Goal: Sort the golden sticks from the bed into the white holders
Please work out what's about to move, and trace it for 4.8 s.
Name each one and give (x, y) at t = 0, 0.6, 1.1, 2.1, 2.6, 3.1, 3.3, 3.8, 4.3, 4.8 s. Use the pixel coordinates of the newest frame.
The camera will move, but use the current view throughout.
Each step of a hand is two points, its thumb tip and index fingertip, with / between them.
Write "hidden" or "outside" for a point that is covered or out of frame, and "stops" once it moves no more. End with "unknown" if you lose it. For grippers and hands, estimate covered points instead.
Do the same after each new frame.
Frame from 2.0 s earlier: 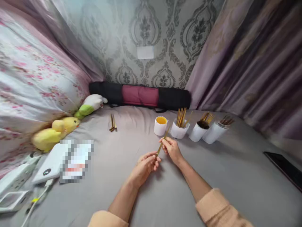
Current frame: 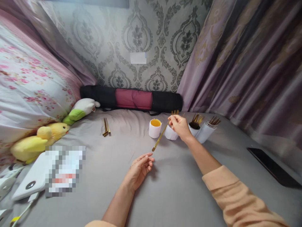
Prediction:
golden stick with small spoon tip: (161, 136) (167, 118) (165, 115) (159, 119) stops
right hand: (171, 116)/(168, 120) (179, 99)/(177, 104) (178, 97)/(174, 101) (163, 108)/(160, 111) (161, 111)/(159, 114) (163, 108)/(160, 113) (164, 107)/(161, 112) (166, 107)/(163, 111) (168, 109)/(165, 113) (163, 116)/(161, 120)

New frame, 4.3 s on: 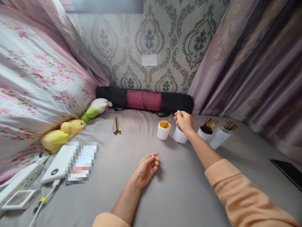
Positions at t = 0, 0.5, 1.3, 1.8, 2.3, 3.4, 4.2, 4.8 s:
left hand: (155, 157)/(157, 154) (155, 156)/(157, 154) (155, 156)/(157, 153) (148, 147)/(148, 146) (131, 136)/(132, 136) (122, 130)/(124, 131) stops
right hand: (178, 111)/(174, 115) (173, 118)/(170, 122) (163, 141)/(160, 145) (162, 144)/(160, 148) stops

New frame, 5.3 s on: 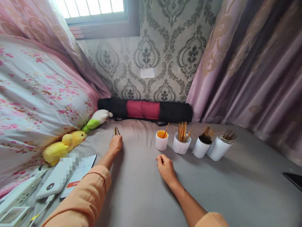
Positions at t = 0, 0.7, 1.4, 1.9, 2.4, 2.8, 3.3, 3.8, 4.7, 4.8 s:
golden stick with small spoon tip: (118, 134) (121, 135) (124, 135) (126, 137) (132, 140) (136, 143) (139, 146) (142, 150) (152, 145) (153, 146)
left hand: (121, 140)/(122, 140) (125, 138)/(125, 138) (129, 141)/(129, 138) (131, 143)/(131, 140) (137, 147)/(137, 145) (143, 152)/(143, 149) (147, 157)/(148, 154) (149, 161)/(151, 158) (150, 167)/(155, 162) (150, 167)/(155, 162)

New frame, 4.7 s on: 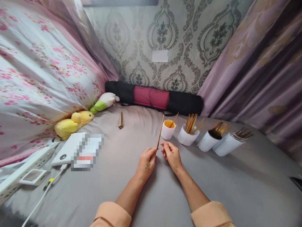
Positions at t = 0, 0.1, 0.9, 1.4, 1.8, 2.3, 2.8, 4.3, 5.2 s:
golden stick with small spoon tip: (160, 133) (161, 134) (166, 144) (166, 143) (168, 141) (169, 141) (168, 143) (167, 144) (168, 145)

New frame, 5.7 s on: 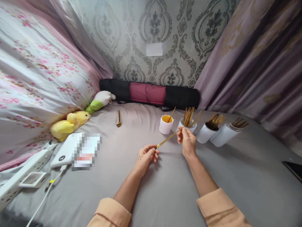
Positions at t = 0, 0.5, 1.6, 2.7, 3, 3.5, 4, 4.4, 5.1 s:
golden stick with small spoon tip: (168, 139) (169, 138) (180, 119) (176, 113) (174, 115) (173, 116) (172, 117) (171, 116) (169, 115)
left hand: (156, 149)/(157, 146) (156, 149)/(157, 146) (152, 145)/(154, 144) stops
right hand: (183, 128)/(179, 128) (186, 126)/(181, 127) (199, 103)/(196, 107) (186, 100)/(183, 103) (183, 103)/(179, 106) (180, 106)/(176, 109) (178, 108)/(175, 110) (176, 108)/(173, 110) (172, 109)/(169, 108)

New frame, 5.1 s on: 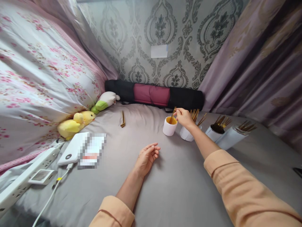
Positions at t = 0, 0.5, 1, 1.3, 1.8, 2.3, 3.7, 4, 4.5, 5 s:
left hand: (155, 146)/(157, 144) (155, 147)/(157, 144) (155, 147)/(157, 144) (155, 147)/(157, 144) (155, 147)/(157, 144) (156, 147)/(157, 144) (147, 134)/(146, 134) (143, 131)/(141, 132) (133, 129)/(133, 129) (126, 127)/(126, 127)
right hand: (177, 111)/(174, 110) (179, 111)/(175, 110) (180, 112)/(177, 111) (182, 112)/(179, 112) (178, 118)/(174, 119) (169, 132)/(166, 135) (167, 139)/(164, 143) stops

